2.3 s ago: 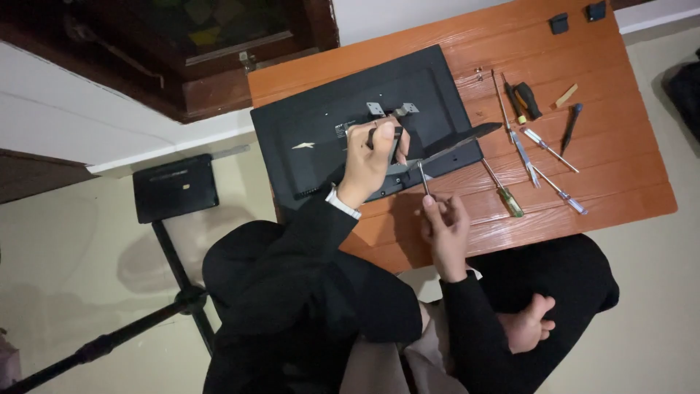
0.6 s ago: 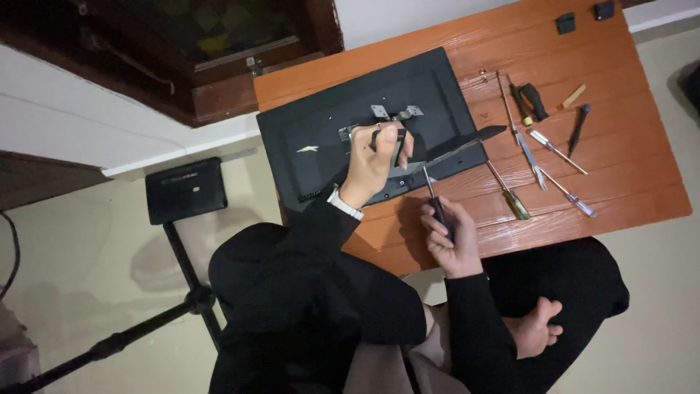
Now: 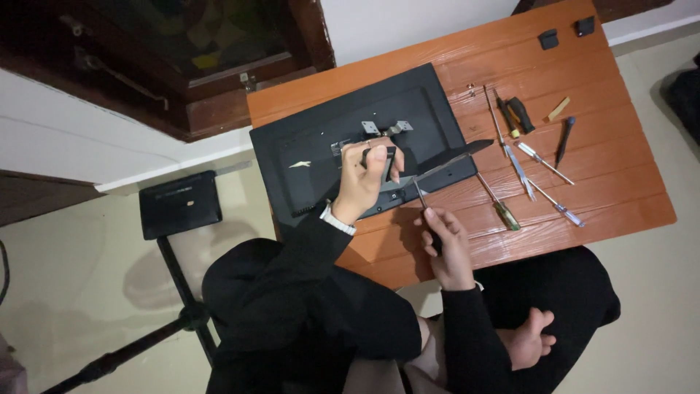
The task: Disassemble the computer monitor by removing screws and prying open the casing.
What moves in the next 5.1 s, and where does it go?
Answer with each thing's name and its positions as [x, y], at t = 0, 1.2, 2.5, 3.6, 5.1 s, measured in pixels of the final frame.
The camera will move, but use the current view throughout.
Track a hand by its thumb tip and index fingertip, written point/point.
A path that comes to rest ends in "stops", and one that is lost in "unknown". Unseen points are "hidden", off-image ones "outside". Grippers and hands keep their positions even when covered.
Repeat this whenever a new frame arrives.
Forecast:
black-handled screwdriver: [425, 212] [427, 208] [423, 206] [424, 206] [386, 220]
V-shaped monitor stand with metal hinge: [415, 171] [414, 169] [411, 161] [410, 171] [399, 168]
left hand: [385, 144]/[404, 171] [379, 140]/[403, 168] [373, 132]/[397, 166] [386, 140]/[399, 173] [371, 136]/[392, 168]
right hand: [428, 210]/[423, 211] [428, 213]/[430, 218] [414, 210]/[423, 215] [437, 202]/[420, 210] [387, 228]/[386, 222]

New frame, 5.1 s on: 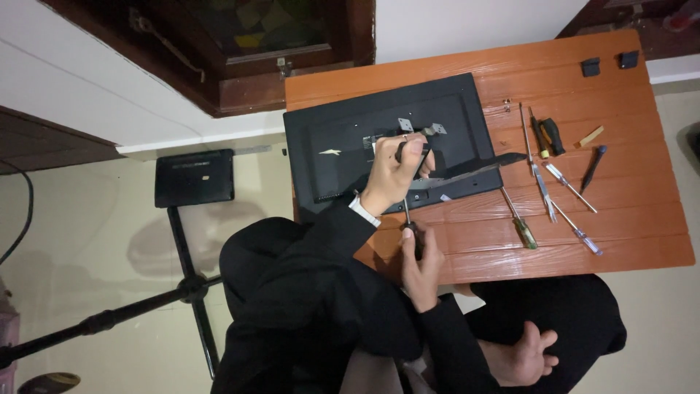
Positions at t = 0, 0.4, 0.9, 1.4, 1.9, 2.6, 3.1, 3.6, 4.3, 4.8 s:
left hand: [420, 137]/[432, 173] [420, 138]/[432, 173] [419, 137]/[431, 172] [419, 139]/[432, 171] [418, 137]/[434, 170] [418, 137]/[433, 170] [418, 137]/[435, 167] [422, 135]/[437, 167] [436, 142]/[442, 172] [425, 138]/[437, 167]
right hand: [410, 233]/[408, 227] [411, 233]/[409, 227] [410, 231]/[404, 226] [411, 231]/[402, 227] [409, 232]/[403, 228] [412, 231]/[404, 227] [417, 228]/[394, 227] [402, 236]/[421, 232] [418, 229]/[412, 228] [423, 221]/[411, 224]

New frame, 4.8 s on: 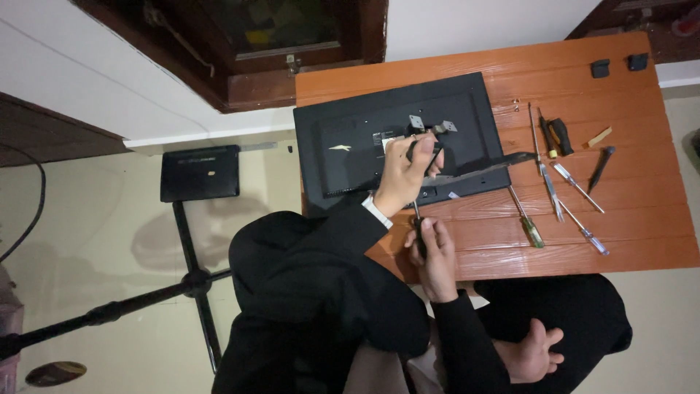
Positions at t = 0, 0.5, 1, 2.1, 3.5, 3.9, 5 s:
left hand: [433, 135]/[443, 166] [441, 138]/[449, 167] [435, 138]/[446, 167] [410, 135]/[432, 168] [415, 140]/[434, 169] [392, 141]/[426, 169] [416, 130]/[447, 164]
right hand: [427, 220]/[415, 223] [416, 223]/[429, 221] [418, 226]/[424, 232] [425, 219]/[413, 222] [415, 220]/[413, 222] [422, 215]/[409, 219] [420, 223]/[428, 230]

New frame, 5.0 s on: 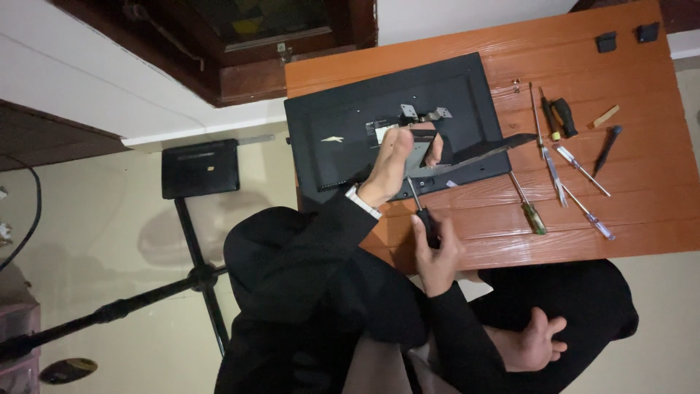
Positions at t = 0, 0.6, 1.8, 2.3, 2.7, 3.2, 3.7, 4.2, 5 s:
left hand: [406, 128]/[443, 160] [414, 124]/[447, 176] [383, 120]/[427, 164] [394, 123]/[435, 167] [387, 122]/[433, 165] [374, 122]/[426, 164] [379, 120]/[428, 165] [381, 119]/[430, 163] [382, 116]/[430, 159]
right hand: [418, 219]/[427, 227] [417, 217]/[422, 225] [422, 208]/[414, 217] [417, 217]/[412, 218] [424, 207]/[406, 215] [431, 209]/[419, 214] [428, 210]/[424, 212] [412, 228]/[415, 215] [416, 211]/[424, 212]

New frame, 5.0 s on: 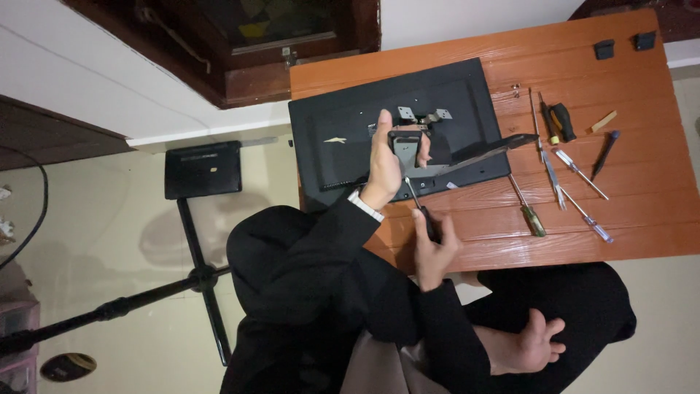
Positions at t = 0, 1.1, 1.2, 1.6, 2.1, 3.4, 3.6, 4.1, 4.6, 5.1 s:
left hand: [382, 114]/[429, 157] [411, 137]/[444, 169] [408, 136]/[443, 171] [405, 136]/[441, 169] [398, 136]/[436, 172] [374, 139]/[427, 169] [381, 136]/[430, 166] [369, 127]/[417, 157] [376, 130]/[425, 163] [379, 129]/[425, 167]
right hand: [415, 210]/[423, 211] [417, 221]/[421, 226] [417, 218]/[419, 221] [423, 215]/[414, 219] [427, 217]/[410, 219] [425, 215]/[412, 215] [427, 214]/[406, 218] [414, 219]/[423, 209] [417, 215]/[417, 212] [423, 214]/[409, 213]

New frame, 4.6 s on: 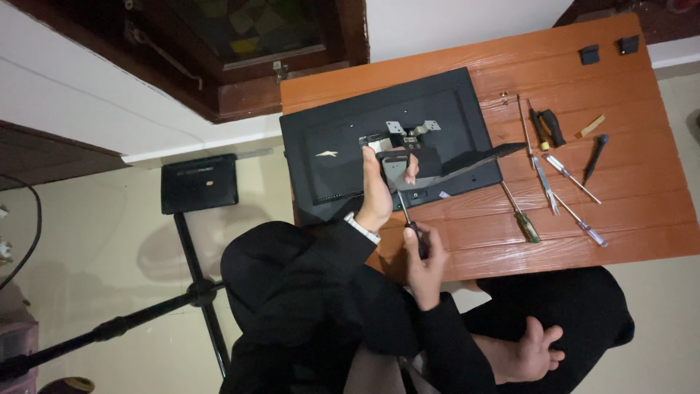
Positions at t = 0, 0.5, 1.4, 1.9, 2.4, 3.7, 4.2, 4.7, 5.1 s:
black-handled screwdriver: [410, 223] [410, 224] [403, 224] [404, 222] [406, 223] [440, 219] stops
left hand: [363, 147]/[414, 178] [366, 146]/[414, 182] [362, 137]/[406, 177] [353, 138]/[395, 177] [357, 134]/[401, 173] [376, 134]/[421, 178] [379, 132]/[425, 179] [396, 146]/[432, 177] [408, 146]/[433, 180]
right hand: [409, 228]/[409, 225] [416, 227]/[402, 226] [412, 220]/[395, 225] [412, 223]/[405, 222] [416, 219]/[393, 223] [436, 225]/[440, 210] [436, 227]/[448, 218] stops

